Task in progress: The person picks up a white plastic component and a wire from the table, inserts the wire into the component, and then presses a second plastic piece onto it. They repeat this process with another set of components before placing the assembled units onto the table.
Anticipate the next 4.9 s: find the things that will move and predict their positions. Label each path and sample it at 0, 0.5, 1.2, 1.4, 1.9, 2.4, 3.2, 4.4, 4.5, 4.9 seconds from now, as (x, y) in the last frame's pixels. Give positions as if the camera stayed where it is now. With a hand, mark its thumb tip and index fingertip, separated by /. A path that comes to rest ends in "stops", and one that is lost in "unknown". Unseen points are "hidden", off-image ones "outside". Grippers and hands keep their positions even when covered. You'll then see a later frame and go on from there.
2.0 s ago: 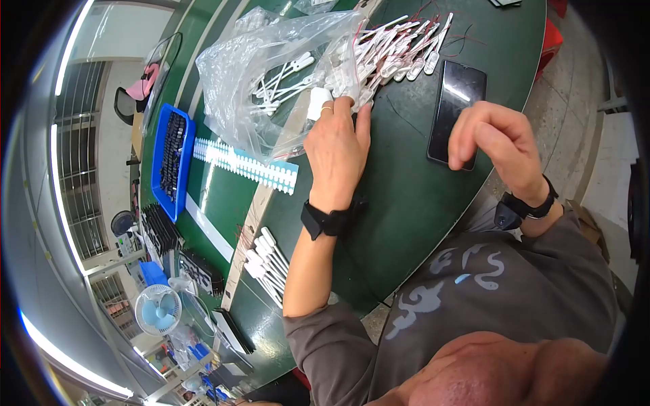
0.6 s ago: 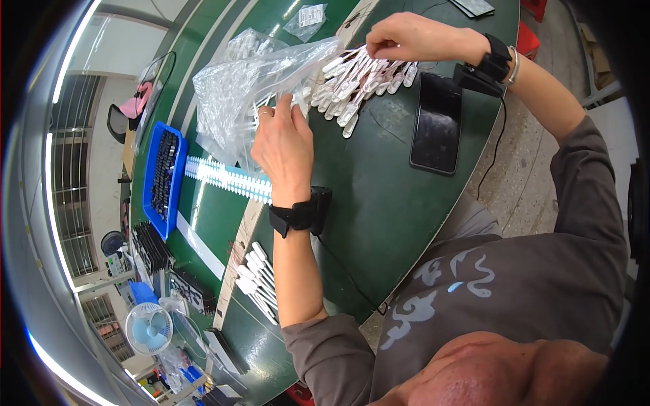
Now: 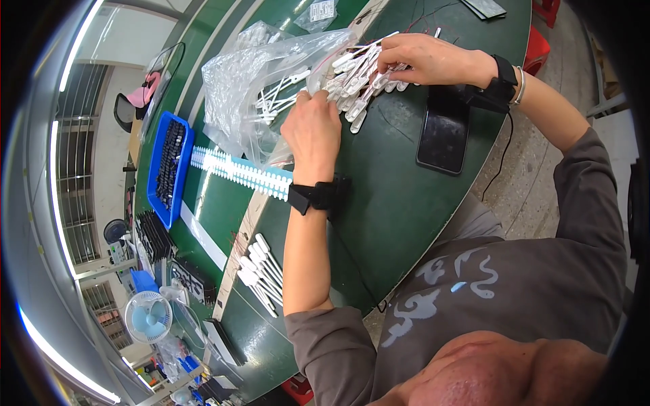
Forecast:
white plastic stick with oval head: hidden hidden (339, 98) (358, 80) (384, 181) (302, 194) (328, 164) (328, 155) stops
thin red wire with LED: hidden hidden hidden hidden hidden (294, 192) (342, 211) (340, 183) (340, 183) (332, 179)
clear plastic bag of white parts: (264, 89) (270, 119) stops
left hand: (329, 102)/(323, 101) (330, 97)/(319, 92) (320, 121)/(309, 110) (311, 137)/(301, 124) (317, 188)/(316, 171) (289, 208)/(277, 180) (323, 215)/(328, 185) (347, 214)/(325, 183) (348, 215)/(324, 182) (333, 206)/(303, 181)
right hand: (394, 77)/(386, 71) (406, 70)/(401, 62) (346, 83)/(334, 80) (364, 40)/(358, 66) (356, 176)/(363, 187) (278, 168)/(272, 177) (318, 132)/(301, 142) (334, 131)/(320, 124) stops

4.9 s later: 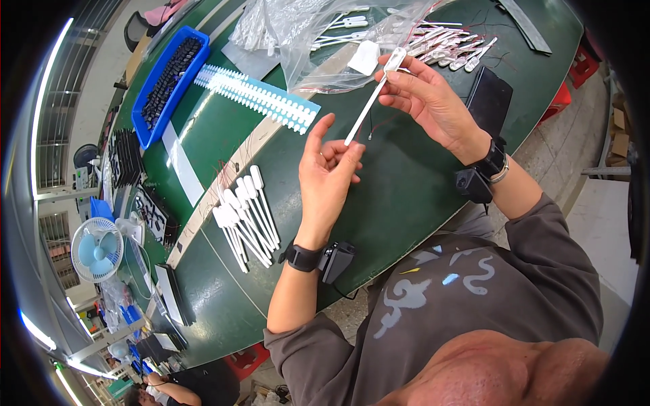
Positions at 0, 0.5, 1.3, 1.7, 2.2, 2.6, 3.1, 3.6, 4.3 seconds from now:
white plastic stick with oval head: (377, 93) (375, 88) (376, 92) (373, 89) (374, 95) (372, 96) (362, 104) (375, 95) (370, 104)
thin red wire with LED: (371, 120) (364, 115) (337, 129) (382, 137) (367, 132) (353, 120) (339, 129) (365, 123) (372, 134)
left hand: (360, 150)/(329, 119) (376, 141)/(374, 129) (337, 137)/(333, 136) (350, 142)/(347, 140) (322, 129)/(317, 121) (374, 160)/(363, 136) (370, 148)/(348, 119) (352, 146)/(345, 138) (366, 153)/(364, 149)
right hand: (395, 74)/(377, 62) (403, 72)/(387, 58) (386, 84)/(375, 63) (392, 71)/(377, 58) (386, 81)/(373, 69) (383, 82)/(372, 70) (381, 89)/(367, 79) (393, 81)/(379, 74) (381, 91)/(365, 91)

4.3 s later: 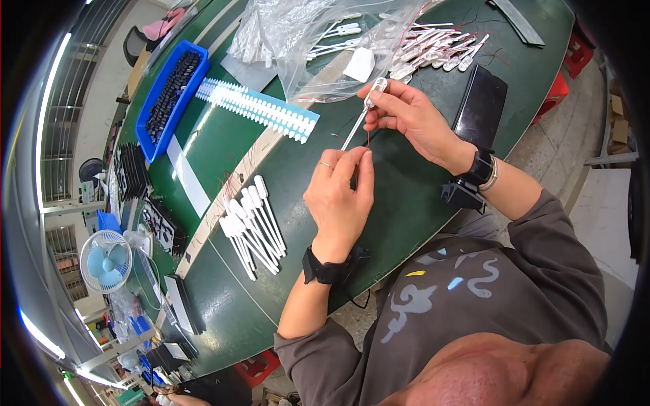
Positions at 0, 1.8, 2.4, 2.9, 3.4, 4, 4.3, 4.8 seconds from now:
white plastic stick with oval head: (367, 110) (363, 142) (353, 134) (353, 129) (353, 129) (354, 131) (354, 132) (355, 121)
thin red wire with LED: (368, 139) (404, 204) stops
left hand: (365, 158)/(363, 153) (335, 115)/(330, 111) (323, 119)/(318, 115) (319, 123)/(313, 121) (320, 123)/(314, 120) (324, 124)/(317, 121) (337, 130)/(331, 120) (356, 124)/(352, 112)
right hand: (376, 96)/(361, 97) (368, 139)/(339, 133) (365, 137)/(338, 129) (363, 133)/(340, 127) (362, 132)/(341, 132) (361, 130)/(349, 145) (364, 133)/(354, 142) (366, 127)/(357, 129)

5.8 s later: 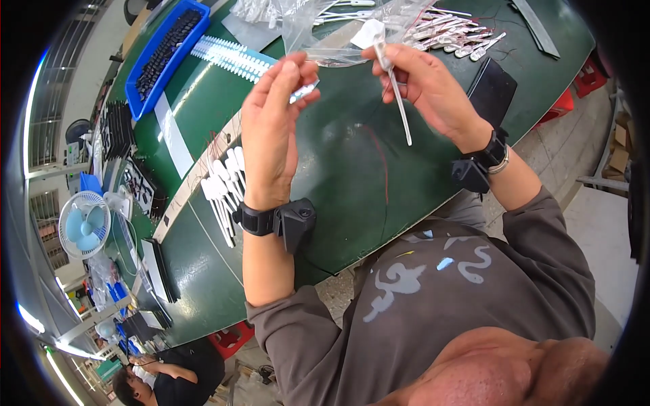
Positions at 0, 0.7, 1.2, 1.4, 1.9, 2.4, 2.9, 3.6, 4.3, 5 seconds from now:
white plastic stick with oval head: (394, 86) (379, 81) (383, 74) (396, 60) (397, 64) (394, 64) (397, 63) (368, 93) (362, 169) (342, 172)
thin red wire with LED: (385, 167) (381, 124) (377, 93) (385, 88) (393, 93) (394, 94) (397, 93) (347, 108) (355, 160) (344, 168)
left hand: (313, 69)/(313, 56) (325, 90)/(323, 76) (366, 124)/(384, 106) (381, 128)/(382, 105) (384, 114)/(388, 112) (395, 117)/(386, 113) (399, 112)/(395, 123) (358, 144)/(355, 153) (347, 195)/(340, 201) (338, 188)/(334, 194)
right hand: (390, 56)/(364, 61) (383, 41)/(355, 46) (389, 35)/(359, 39) (407, 22)/(373, 21) (410, 24)/(375, 20) (405, 30)/(373, 27) (411, 29)/(376, 24) (394, 50)/(375, 36) (363, 154)/(359, 151) (361, 160)/(355, 153)

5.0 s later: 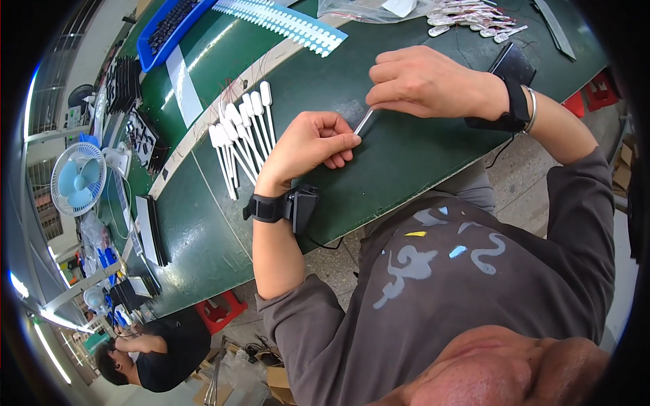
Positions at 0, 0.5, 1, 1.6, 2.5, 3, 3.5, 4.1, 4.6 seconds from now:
white plastic stick with oval head: (364, 122) (370, 107) (373, 104) (372, 88) (378, 85) (380, 91) (383, 89) (381, 91) (382, 82)
thin red wire with LED: (365, 121) (371, 107) (374, 104) (372, 91) (376, 91) (379, 95) (382, 92) (385, 90) (380, 86)
right hand: (386, 110)/(380, 102) (398, 89)/(393, 82) (399, 85)/(401, 79) (397, 71)/(395, 65) (404, 72)/(386, 45) (404, 68)/(393, 55) (404, 66)/(393, 50) (403, 71)/(390, 59) (392, 81)/(381, 72)

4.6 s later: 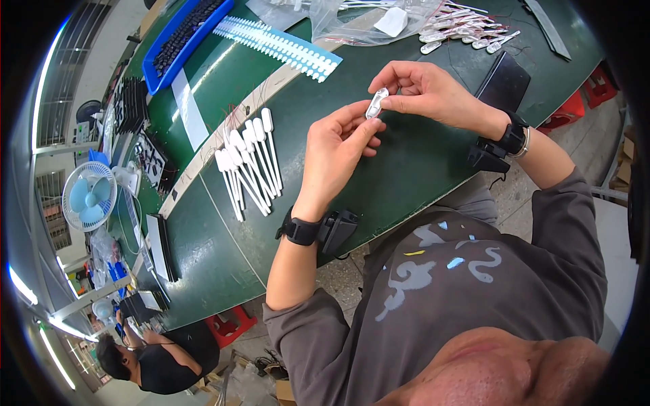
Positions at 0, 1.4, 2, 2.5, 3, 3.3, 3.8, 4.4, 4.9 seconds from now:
white plastic stick with oval head: (376, 106) (374, 117) (374, 118) (372, 121) (375, 126) stops
left hand: (379, 124)/(375, 106) (370, 131)/(375, 125) (371, 131)/(376, 125) (378, 126)/(383, 131) (378, 130)/(382, 148) stops
right hand: (386, 105)/(375, 95) (399, 108)/(398, 102) (389, 114)/(391, 115) (385, 119)/(387, 118) (393, 112)/(389, 107) (391, 118)/(388, 112) stops

